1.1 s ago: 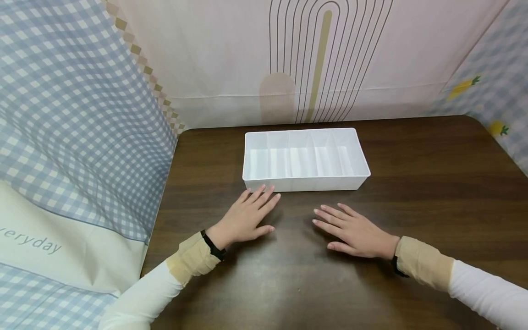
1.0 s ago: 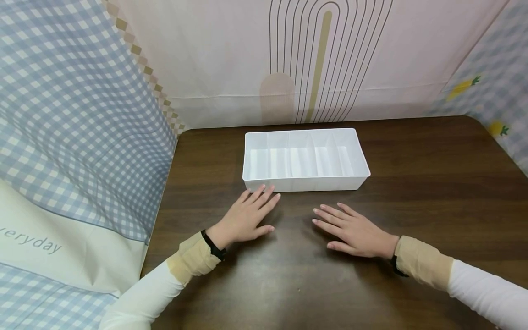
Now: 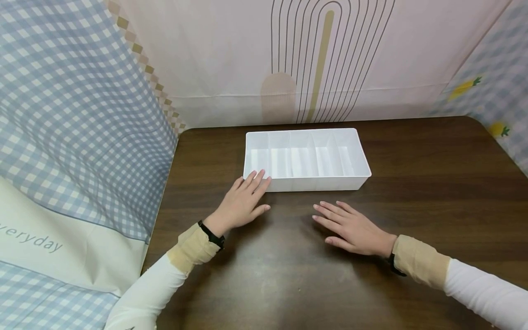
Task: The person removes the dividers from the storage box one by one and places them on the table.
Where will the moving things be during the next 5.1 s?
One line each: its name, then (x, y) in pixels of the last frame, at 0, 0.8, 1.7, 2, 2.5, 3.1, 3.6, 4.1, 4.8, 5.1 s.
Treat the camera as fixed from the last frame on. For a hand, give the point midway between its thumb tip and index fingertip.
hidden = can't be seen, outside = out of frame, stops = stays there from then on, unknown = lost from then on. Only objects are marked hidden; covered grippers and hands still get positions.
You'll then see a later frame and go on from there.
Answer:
left hand: (272, 192) (265, 179) (261, 165) (259, 162) (256, 158) (251, 151) (249, 152) stops

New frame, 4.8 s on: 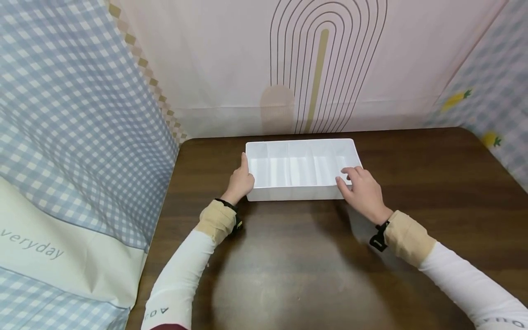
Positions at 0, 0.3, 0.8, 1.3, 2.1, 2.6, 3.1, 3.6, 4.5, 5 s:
right hand: (341, 176) (339, 173) (340, 167) (340, 164) (340, 170) (340, 174) (342, 175) (342, 175) (343, 172) (344, 170)

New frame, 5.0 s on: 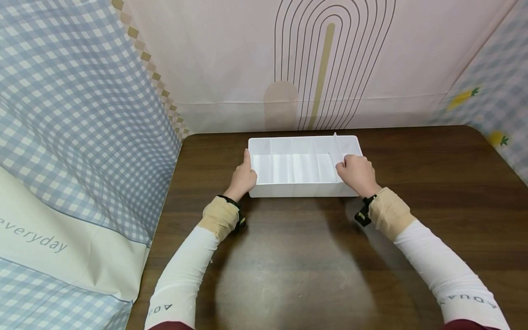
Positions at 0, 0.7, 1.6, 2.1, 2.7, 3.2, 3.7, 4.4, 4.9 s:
white plastic divider: (339, 157) (340, 154) (341, 152) (342, 151) (343, 150) (344, 148) (345, 147) (341, 148) (338, 151)
right hand: (348, 168) (349, 165) (351, 162) (353, 160) (355, 158) (357, 156) (359, 154) (358, 157) (356, 161)

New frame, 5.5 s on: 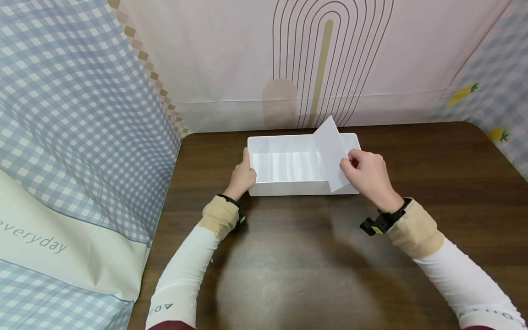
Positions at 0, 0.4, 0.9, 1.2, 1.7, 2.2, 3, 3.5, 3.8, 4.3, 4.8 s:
white plastic divider: (332, 154) (332, 156) (328, 162) (324, 166) (319, 172) (316, 179) (312, 192) (311, 202) (308, 207) (305, 221) (306, 224)
right hand: (352, 164) (353, 167) (347, 173) (344, 176) (339, 181) (336, 187) (331, 202) (330, 211) (329, 215) (323, 226) (323, 228)

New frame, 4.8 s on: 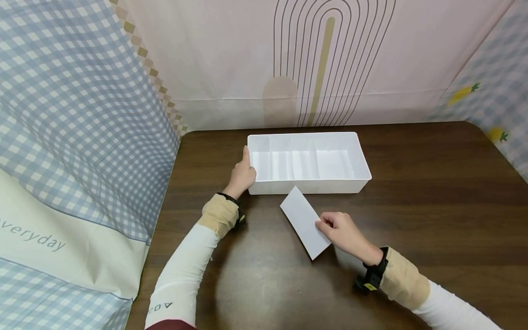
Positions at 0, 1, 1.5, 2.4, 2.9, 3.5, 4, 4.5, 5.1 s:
white plastic divider: (306, 223) (305, 224) (303, 226) (302, 230) stops
right hand: (323, 227) (321, 232) (319, 241) (319, 246) (320, 247) (320, 247) (319, 247) (320, 240) (322, 223)

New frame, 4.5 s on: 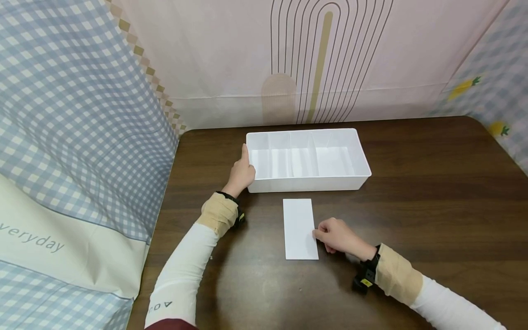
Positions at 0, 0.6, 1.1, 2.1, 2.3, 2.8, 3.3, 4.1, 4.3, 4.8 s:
right hand: (321, 238) (323, 221) (321, 207) (323, 183) (323, 178) (324, 172) (324, 170) stops

